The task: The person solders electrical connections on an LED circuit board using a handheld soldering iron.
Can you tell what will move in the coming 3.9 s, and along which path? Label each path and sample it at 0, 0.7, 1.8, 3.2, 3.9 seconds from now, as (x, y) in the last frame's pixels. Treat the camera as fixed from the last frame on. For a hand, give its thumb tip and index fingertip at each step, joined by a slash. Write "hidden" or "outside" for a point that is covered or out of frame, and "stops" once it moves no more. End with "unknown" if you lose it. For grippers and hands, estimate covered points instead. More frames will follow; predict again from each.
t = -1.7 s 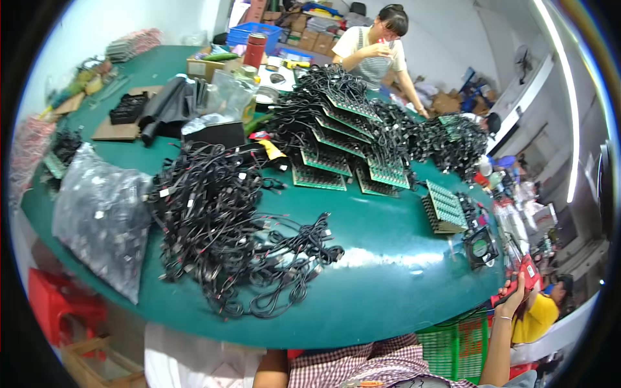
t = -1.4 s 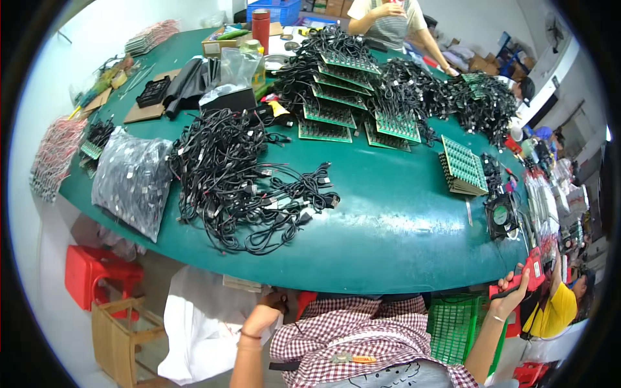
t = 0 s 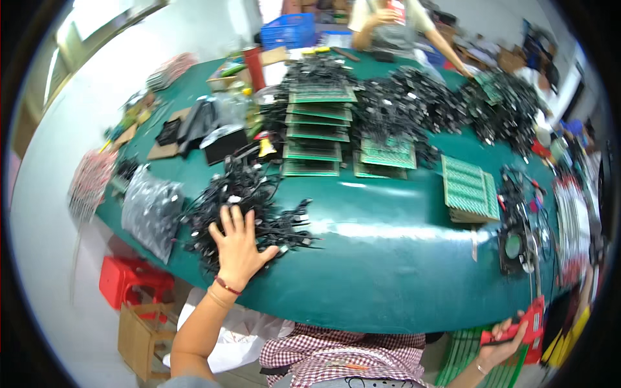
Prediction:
red soldering gun: (530, 321) (529, 330) (474, 300) (458, 295) (452, 297)
green LED circuit board: (470, 187) (456, 182) (394, 289) (389, 289) (387, 287)
left hand: (269, 247)/(247, 211) (441, 187)/(424, 181) (379, 294)/(383, 263) (352, 272)/(363, 268) (349, 280)/(358, 271)
right hand: (527, 322)/(522, 312) (526, 335)/(520, 323) (471, 306)/(458, 300) (445, 305)/(441, 298) (442, 307)/(434, 302)

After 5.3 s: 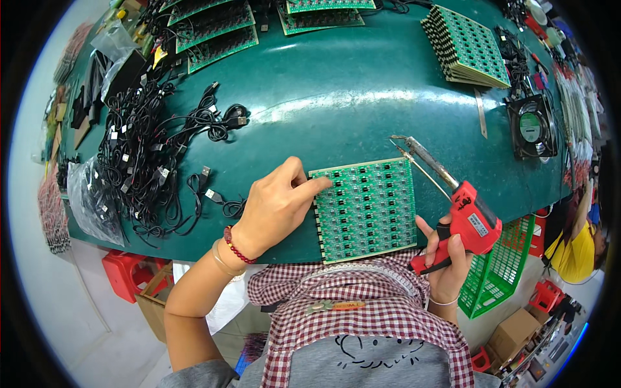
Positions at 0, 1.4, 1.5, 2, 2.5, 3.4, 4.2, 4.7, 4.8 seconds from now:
red soldering gun: (473, 218) (428, 245) (427, 246) (430, 249) (422, 250) (423, 253) (454, 240) (463, 236) (466, 240)
black USB cable: (230, 206) (239, 204) (239, 204) (238, 204) (240, 203) (242, 203) (247, 202) stops
black USB cable: (231, 119) (231, 119) (231, 119) (231, 119) (231, 119) (231, 119) (246, 125) (263, 120) (266, 120)
left hand: (306, 191)/(324, 182) (315, 179)/(310, 176) (315, 178)/(312, 177) (317, 179)/(316, 174) (318, 180)/(318, 176) (319, 181)/(318, 176) (239, 136)/(245, 118) (246, 88)/(239, 81) (262, 90)/(255, 87)
right hand: (457, 235)/(447, 219) (401, 268)/(401, 260) (402, 268)/(401, 259) (405, 272)/(405, 260) (395, 273)/(395, 261) (394, 274)/(393, 265) (432, 256)/(430, 239) (442, 252)/(439, 234) (445, 253)/(441, 236)

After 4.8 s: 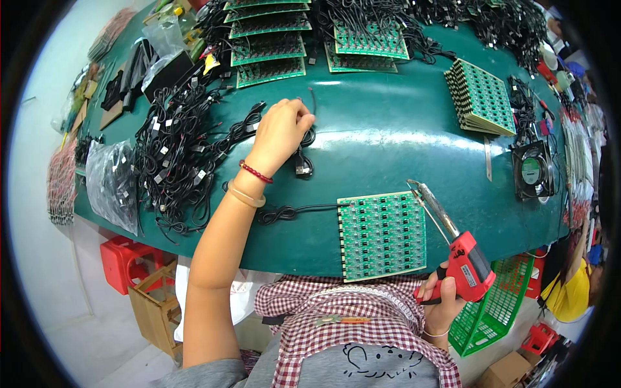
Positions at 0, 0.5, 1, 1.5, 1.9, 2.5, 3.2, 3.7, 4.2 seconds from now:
red soldering gun: (468, 266) (479, 264) (473, 260) (472, 263) (473, 263) (445, 265) (426, 275) (434, 278) (428, 281)
black USB cable: (305, 144) (296, 162) (304, 154) (330, 181) (270, 212) stops
left hand: (305, 116)/(298, 112) (316, 107)/(311, 100) (299, 157)/(303, 155) (332, 188)/(337, 172) (335, 205)/(347, 192) (342, 213)/(341, 210) stops
right hand: (449, 277)/(445, 263) (459, 274)/(455, 260) (455, 272)/(451, 259) (454, 275)/(450, 261) (454, 275)/(449, 263) (428, 281)/(425, 276) (401, 293)/(405, 284) (410, 295)/(410, 287) (405, 300)/(404, 290)

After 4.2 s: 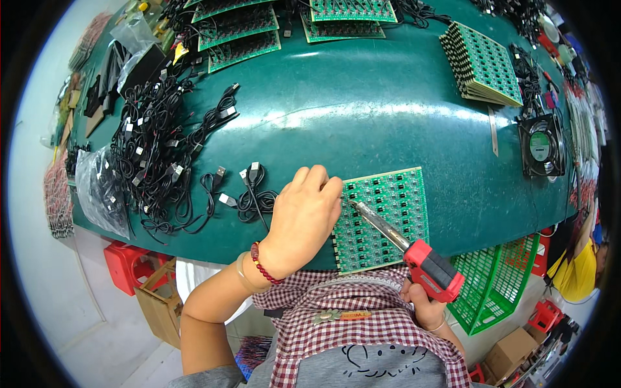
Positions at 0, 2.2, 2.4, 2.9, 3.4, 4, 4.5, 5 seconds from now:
red soldering gun: (431, 269) (441, 269) (448, 268) (464, 254) (468, 254) (462, 246) (462, 240) (467, 234)
black USB cable: (253, 178) (253, 178) (253, 178) (257, 193) (291, 162) (264, 180) (242, 195) (283, 199)
left hand: (333, 199)/(333, 195) (333, 196)/(334, 192) (333, 197)/(335, 194) (249, 223)/(261, 214) (280, 170)/(300, 141) (300, 180)/(317, 171) (301, 212)/(319, 202) (321, 221)/(343, 214)
right hand: (406, 290)/(405, 279) (418, 285)/(411, 279) (425, 284)/(414, 282) (443, 270)/(439, 247) (448, 271)/(443, 247) (445, 260)/(440, 242) (446, 254)/(442, 237) (449, 247)/(444, 232)

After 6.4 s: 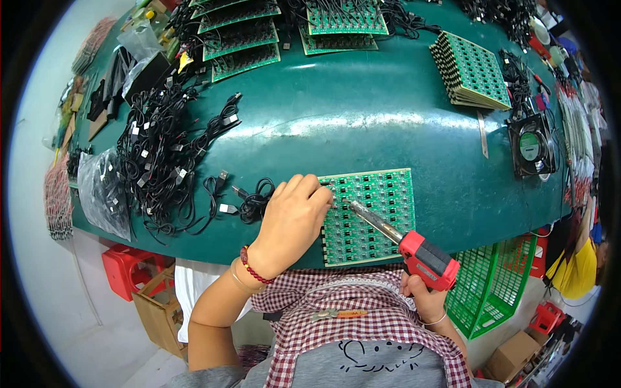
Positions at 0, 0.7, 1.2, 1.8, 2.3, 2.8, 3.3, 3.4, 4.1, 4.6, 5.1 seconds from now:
red soldering gun: (426, 259) (428, 264) (424, 259) (427, 263) (422, 260) (432, 263) (434, 268) (429, 268) (421, 270) (426, 271) (427, 273)
black USB cable: (264, 189) (262, 181) stops
right hand: (409, 279)/(406, 264) (405, 282)/(404, 272) (404, 278)/(400, 269) (402, 283)/(401, 268) (404, 279)/(402, 257) (412, 282)/(410, 260) (416, 285)/(411, 267) (412, 285)/(408, 268) (402, 288)/(399, 273) (404, 287)/(400, 282) (400, 290)/(396, 284)

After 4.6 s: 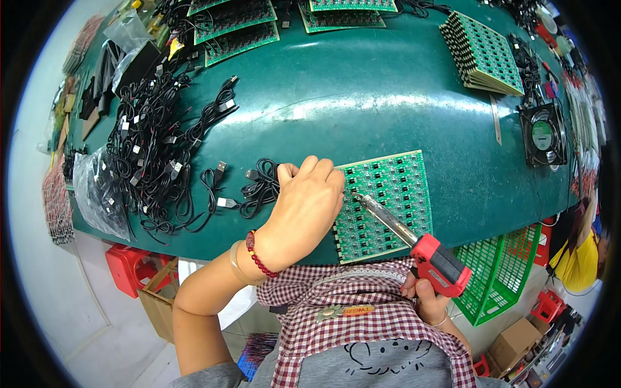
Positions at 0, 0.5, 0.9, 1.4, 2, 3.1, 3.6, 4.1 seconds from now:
red soldering gun: (439, 264) (439, 266) (444, 264) (472, 255) (476, 248) (484, 245) (486, 245) (481, 243)
black USB cable: hidden (198, 130) (198, 130) (198, 130) (215, 120) (239, 117) (267, 99) (244, 244)
black USB cable: (220, 103) (220, 103) (220, 103) (220, 103) (249, 110) (223, 81) stops
left hand: (333, 193)/(334, 193) (333, 192)/(333, 193) (334, 193)/(333, 192) (291, 141)/(290, 128) (222, 121)/(204, 99) (237, 113)/(253, 103) (255, 111)/(250, 105) (324, 212)/(327, 203)
right hand: (417, 280)/(411, 275) (412, 283)/(408, 277) (421, 282)/(415, 265) (452, 270)/(445, 249) (460, 262)/(453, 241) (468, 258)/(458, 238) (473, 259)/(461, 238) (466, 258)/(454, 238)

